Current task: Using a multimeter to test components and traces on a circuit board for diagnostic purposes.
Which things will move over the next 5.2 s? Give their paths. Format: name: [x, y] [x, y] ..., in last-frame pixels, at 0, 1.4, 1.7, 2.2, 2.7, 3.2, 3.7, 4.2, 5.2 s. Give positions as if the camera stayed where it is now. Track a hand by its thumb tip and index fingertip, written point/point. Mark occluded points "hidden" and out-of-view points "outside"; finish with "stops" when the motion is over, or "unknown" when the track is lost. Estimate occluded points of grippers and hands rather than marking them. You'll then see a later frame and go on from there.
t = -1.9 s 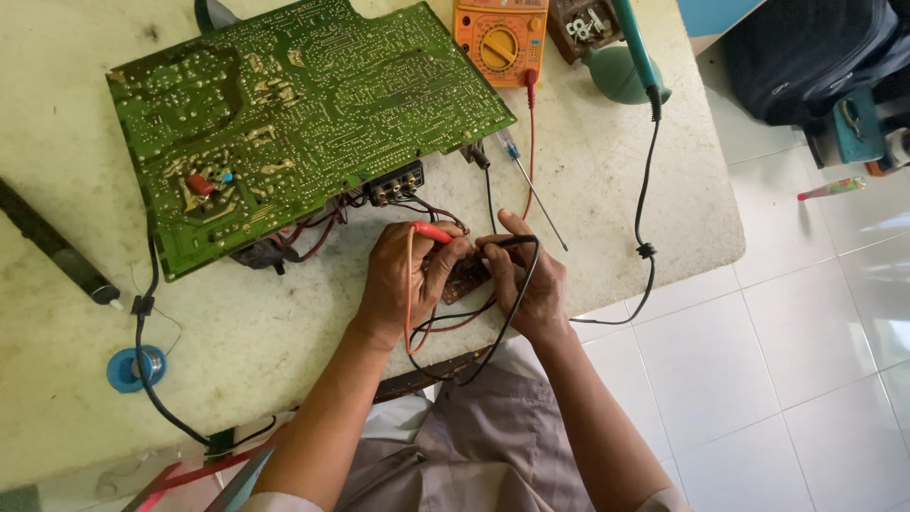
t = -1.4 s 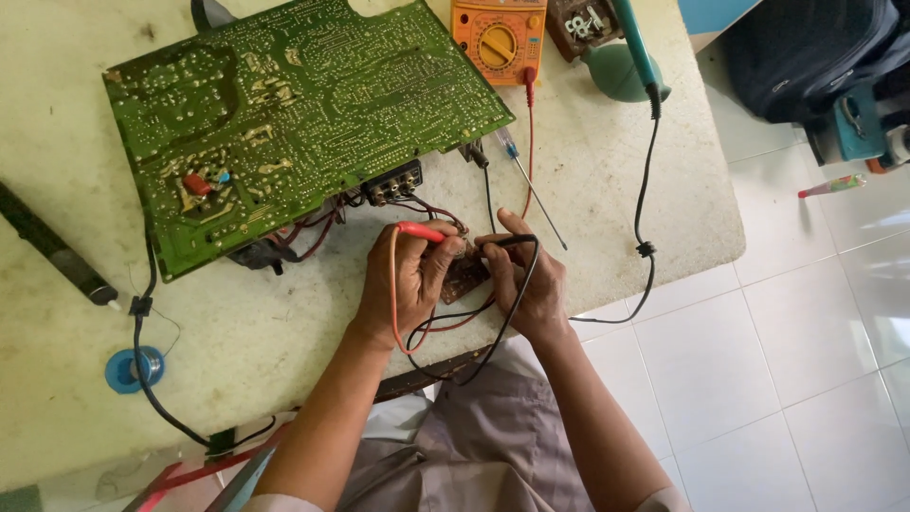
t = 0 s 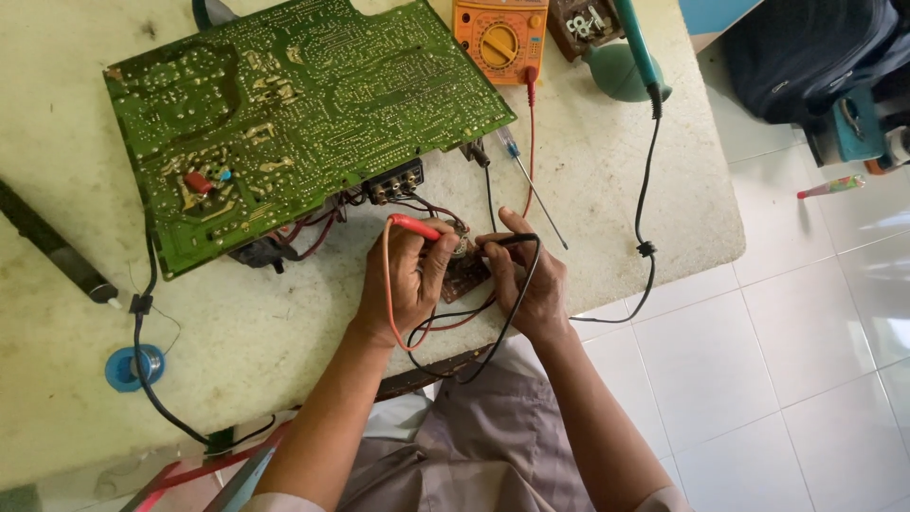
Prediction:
red multimeter probe: [418, 228] [420, 230] [427, 230] [410, 229] [422, 233] [442, 245] [419, 227] [420, 239] [412, 225]

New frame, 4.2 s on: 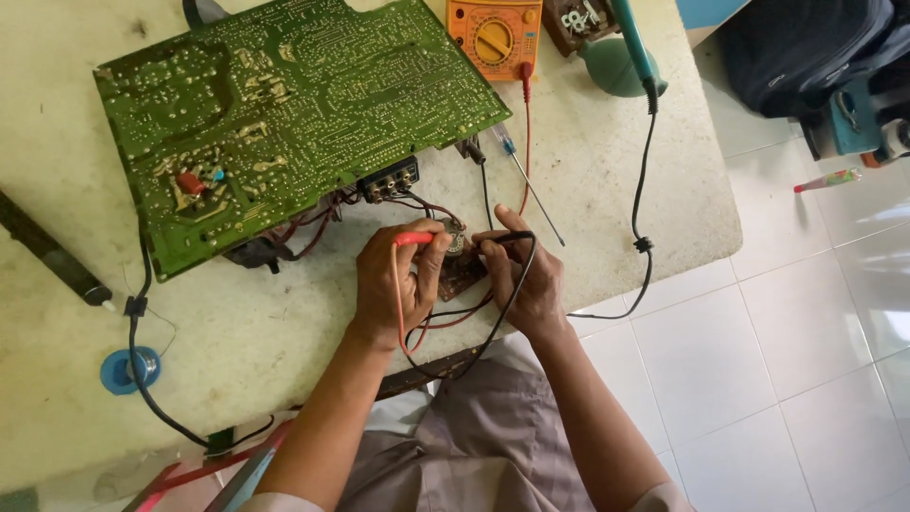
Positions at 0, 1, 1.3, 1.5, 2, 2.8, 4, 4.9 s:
red multimeter probe: [417, 238] [408, 224] [412, 229] [417, 228] [415, 225] [418, 230] [417, 227] [405, 218]
right hand: [489, 243]/[500, 206] [488, 246]/[500, 208] [489, 249]/[500, 209] [480, 249]/[492, 208] [483, 249]/[481, 219] stops

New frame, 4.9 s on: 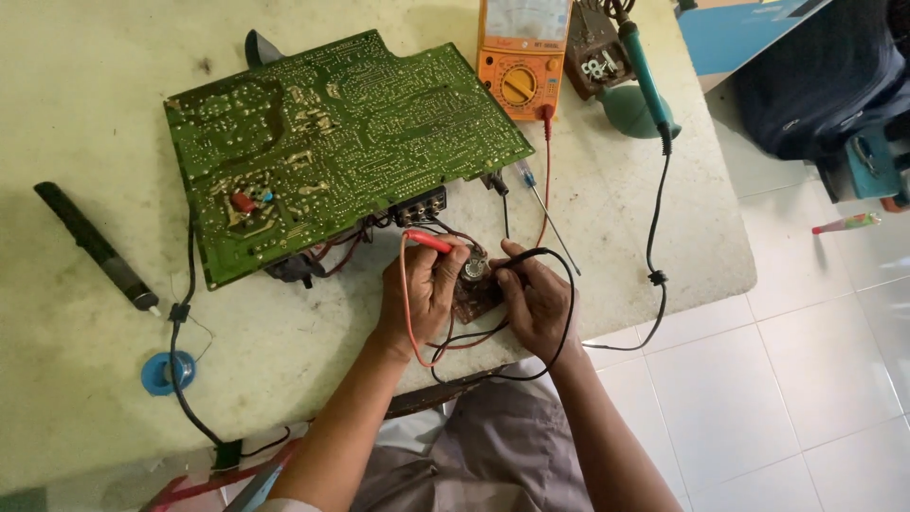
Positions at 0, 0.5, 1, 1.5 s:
right hand: [500, 272]/[499, 244] [499, 272]/[500, 242] [502, 275]/[502, 244] [503, 279]/[497, 273]

